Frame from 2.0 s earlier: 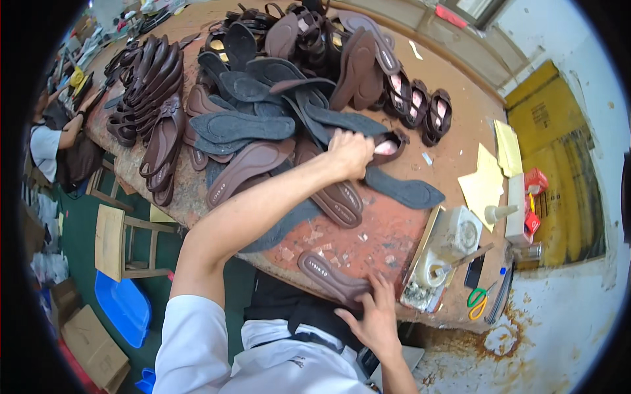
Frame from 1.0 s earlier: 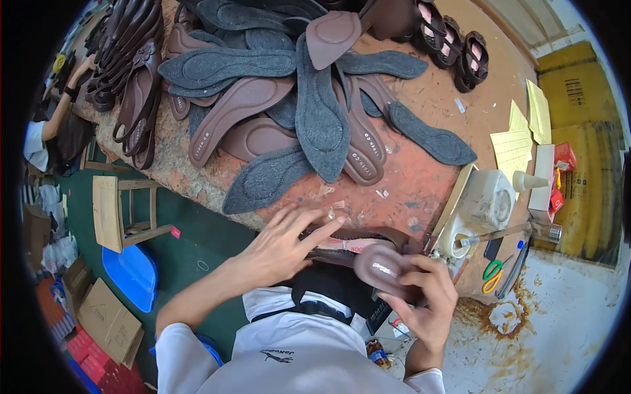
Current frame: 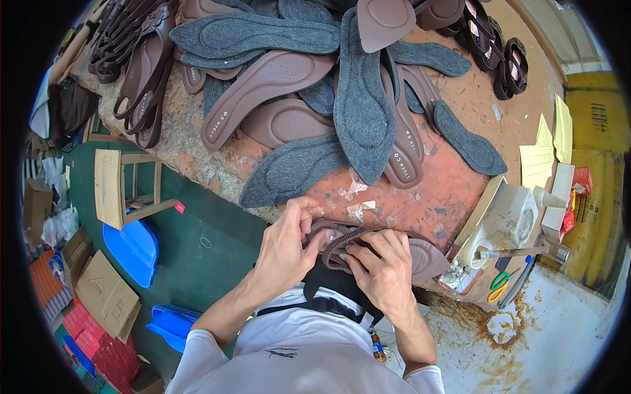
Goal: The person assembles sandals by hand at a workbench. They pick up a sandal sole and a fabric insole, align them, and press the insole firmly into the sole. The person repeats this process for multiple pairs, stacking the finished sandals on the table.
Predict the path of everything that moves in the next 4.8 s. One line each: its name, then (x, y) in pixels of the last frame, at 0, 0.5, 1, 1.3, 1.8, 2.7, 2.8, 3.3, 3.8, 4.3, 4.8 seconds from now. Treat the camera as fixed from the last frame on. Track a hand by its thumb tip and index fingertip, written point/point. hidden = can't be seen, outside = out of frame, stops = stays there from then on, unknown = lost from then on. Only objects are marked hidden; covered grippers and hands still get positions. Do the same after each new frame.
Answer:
brown bow sandal: (363, 250) (376, 251) (419, 212) (419, 208) (421, 209) (134, 51) (141, 47) stops
brown bow sandal: (512, 67) (512, 67) (512, 67) (512, 67) (512, 67) (512, 67) (512, 67) (512, 67) (513, 65) (450, 229) (383, 237)
brown insole with grey backing: (380, 251) (379, 254) (400, 239) (407, 219) (301, 150) (140, 62) (145, 59) hidden hidden hidden hidden
brown insole with grey backing: hidden hidden hidden hidden (473, 31) (473, 31) (465, 37) (519, 228) (390, 258) (462, 331) (415, 240)
left hand: (324, 234)/(313, 203) (322, 231)/(315, 215) (368, 282)/(370, 271) (379, 279)/(376, 265) (385, 283)/(387, 261) (151, 94)/(146, 78) (157, 98)/(153, 84) (493, 97)/(496, 92) (515, 95)/(523, 68) (362, 259)/(374, 250) (312, 239)/(318, 219)
right hand: (350, 260)/(352, 249) (384, 260)/(422, 247) (382, 268)/(400, 243) (355, 242)/(406, 201) (369, 216)/(410, 197) (473, 60)/(477, 53) (459, 53)/(467, 31) (497, 215)/(507, 204) (373, 247)/(376, 246) (429, 349)/(455, 325) (401, 255)/(405, 242)

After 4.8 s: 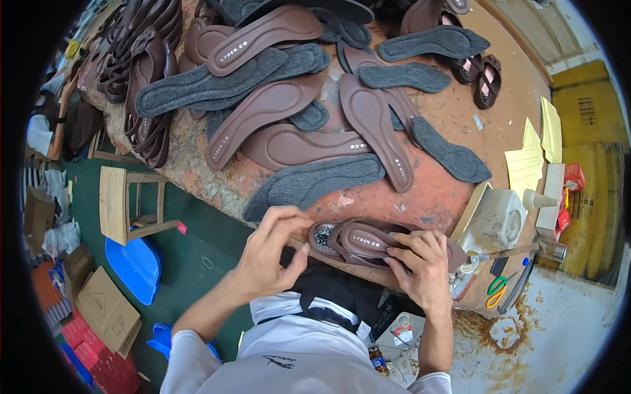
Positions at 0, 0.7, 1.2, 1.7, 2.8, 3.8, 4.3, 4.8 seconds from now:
brown bow sandal: (370, 244) (364, 248) (365, 247) (373, 247) (399, 219) (399, 224) (138, 54) (124, 83)
brown insole with grey backing: (399, 246) (373, 243) (369, 242) (378, 244) (402, 227) (185, 94) (129, 64) (117, 93)
brown insole with grey backing: (404, 77) (404, 77) (404, 77) (404, 77) (404, 77) (404, 77) (400, 71) (469, 61)
left hand: (304, 248)/(309, 228) (321, 243)/(311, 221) (317, 236)/(314, 218) (325, 248)/(328, 239) (370, 287)/(375, 265) (384, 286)/(374, 274) (139, 85)/(130, 92) (120, 141)/(108, 125)
right hand: (390, 263)/(392, 250) (364, 262)/(363, 251) (371, 263)/(384, 238) (376, 254)/(406, 233) (340, 261)/(394, 226) (384, 208)/(399, 202) (414, 83)/(411, 65) (486, 81)/(483, 66)

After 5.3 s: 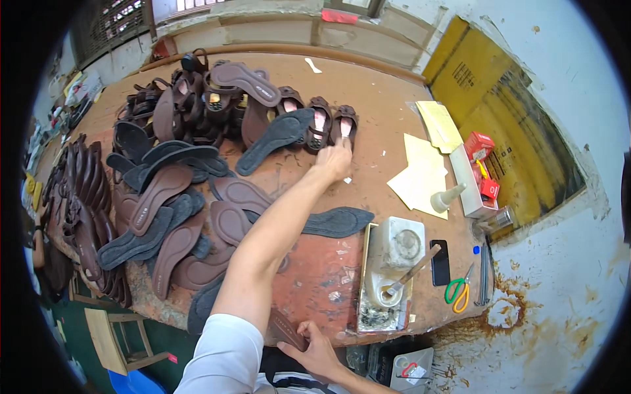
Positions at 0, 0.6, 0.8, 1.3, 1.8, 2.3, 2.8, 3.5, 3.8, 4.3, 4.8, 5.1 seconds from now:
brown bow sandal: (343, 130) (281, 317) (267, 319) (258, 323) (259, 321) (281, 319) (302, 288) (305, 288) (308, 290) (54, 203) (103, 223) (96, 196)
brown insole with grey backing: (288, 333) (347, 351) (333, 315) (294, 319) (289, 323) (304, 320) (311, 295) (170, 268) (116, 246) (59, 210) (108, 229) (97, 201)
stack of brown sandals: (99, 251) (99, 251) (99, 251) (99, 251) (99, 251) (99, 251) (99, 251) (99, 251) (99, 251) (99, 251) (109, 240) (103, 210)
left hand: (348, 168)/(342, 144) (265, 349)/(269, 344) (254, 347)/(240, 338) (233, 329)/(232, 325) (250, 331)/(236, 320) (275, 355)/(272, 340) (325, 353)/(317, 337) (331, 339)/(320, 332) (334, 339)/(324, 334) (78, 231)/(70, 223) (134, 269)/(109, 258) (117, 240)/(100, 226)
right hand: (280, 343)/(301, 331) (335, 371)/(356, 350) (322, 336)/(321, 320) (283, 337)/(275, 327) (289, 334)/(289, 302) (300, 311)/(307, 293) (276, 331)/(302, 288) (278, 298)/(309, 264) (285, 277)/(313, 263) (322, 278)/(309, 273) (321, 272)/(312, 268) (305, 246)/(304, 240)

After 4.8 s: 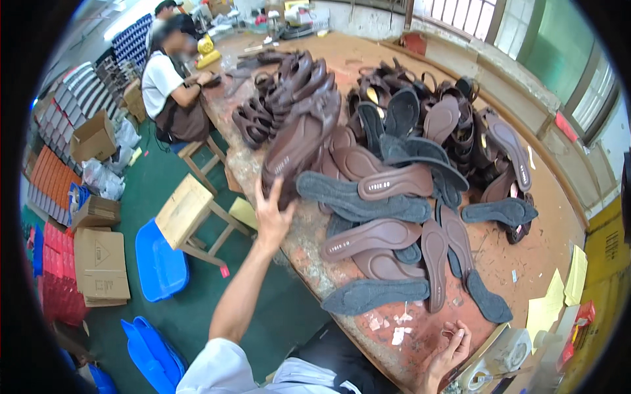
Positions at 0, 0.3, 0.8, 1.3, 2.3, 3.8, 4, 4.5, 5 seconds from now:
brown bow sandal: (299, 143) (302, 113) (320, 100) stops
brown bow sandal: (519, 228) (519, 228) (519, 228) (526, 211) (425, 347) (424, 352) (444, 339) stops
brown insole with grey backing: (294, 150) (298, 118) hidden hidden hidden hidden hidden hidden hidden
brown insole with grey backing: (498, 211) (498, 211) (509, 212) (418, 358) (430, 372) (418, 356) (428, 357) (436, 339) (439, 341)
stack of brown sandals: (296, 163) (302, 131) (314, 127) stops
left hand: (295, 203)/(279, 175) (293, 164)/(286, 140) (309, 161)/(304, 136) (514, 244)/(522, 229) (373, 352)/(378, 341) (381, 370)/(398, 358) (392, 384)/(402, 374) (387, 383)/(392, 373) (395, 382)/(402, 372)
right hand: (463, 331)/(456, 323) (473, 306)/(474, 301) (504, 215)/(508, 205) (406, 360)/(423, 362) (426, 385)/(441, 375) (422, 349)/(442, 338) (383, 385)/(413, 365) (414, 353)/(440, 338) (390, 353)/(435, 339)

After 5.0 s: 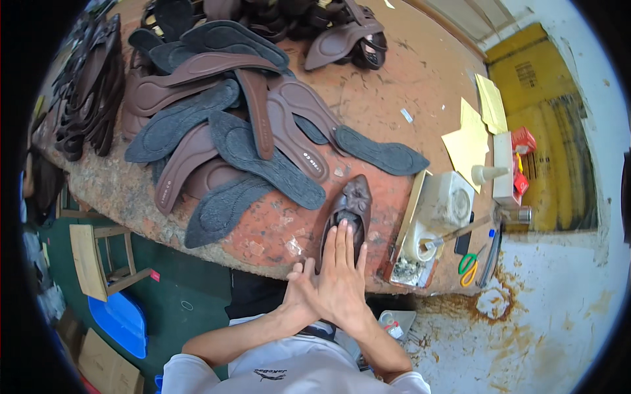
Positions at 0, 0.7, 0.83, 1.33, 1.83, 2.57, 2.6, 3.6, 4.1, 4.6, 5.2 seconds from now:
brown bow sandal: (346, 225) (338, 245) (267, 227) (82, 37) (85, 63) (86, 85) stops
brown bow sandal: (370, 47) (370, 47) (370, 47) (370, 47) (370, 47) (371, 29) (355, 21) (308, 271) (307, 274) (314, 270) (352, 228)
brown insole with grey backing: (344, 229) (290, 230) (277, 231) (90, 40) (88, 71) hidden hidden hidden hidden hidden hidden
brown insole with grey backing: (341, 43) (341, 43) (341, 43) (341, 43) (370, 46) (306, 235) (292, 240) (322, 269) (320, 271) (318, 269) (347, 246)
left hand: (334, 290)/(333, 276) (334, 294)/(331, 283) (274, 302)/(268, 291) (92, 71)/(88, 61) (97, 87)/(95, 86) (362, 68)/(362, 42) (354, 62)/(353, 38) (256, 265)/(259, 258) (274, 272)/(262, 253) (276, 276)/(275, 264) (337, 303)/(334, 293)
right hand: (294, 272)/(338, 229) (321, 244)/(333, 223) (379, 273)/(356, 228) (314, 131)/(311, 120) (368, 60)/(375, 53) (288, 263)/(306, 249) (284, 261)/(299, 248) (317, 289)/(313, 278) (316, 286)/(318, 264) (334, 272)/(355, 250) (315, 298)/(342, 253)

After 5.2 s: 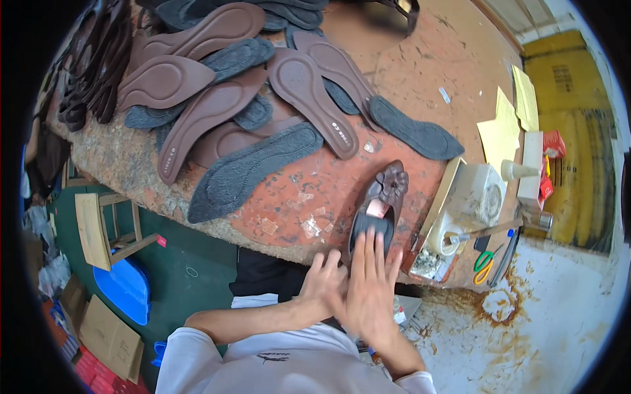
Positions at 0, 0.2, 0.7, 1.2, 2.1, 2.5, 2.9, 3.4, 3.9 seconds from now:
brown bow sandal: (378, 212) (375, 210) (384, 207) (370, 209) hidden (94, 17) hidden hidden hidden
brown insole with grey backing: (372, 232) (375, 218) hidden hidden hidden (92, 24) hidden hidden hidden
brown insole with grey backing: (416, 130) (416, 130) (416, 130) (416, 130) (416, 130) (416, 130) (416, 130) (457, 20) (451, 167)
brown insole with grey backing: (335, 69) (335, 69) (335, 69) (335, 69) (335, 69) (335, 69) (346, 83) (394, 104) (394, 104)
left hand: (349, 288)/(347, 278) (349, 281)/(351, 265) (355, 277)/(356, 255) (357, 274)/(359, 259) unknown
right hand: (328, 284)/(363, 238) (319, 262)/(369, 213) (336, 244)/(376, 209) (328, 222)/(376, 190) (401, 220)/(393, 209) (336, 82)/(361, 72) (353, 79)/(356, 79) (460, 41)/(461, 21) (474, 176)/(475, 167)

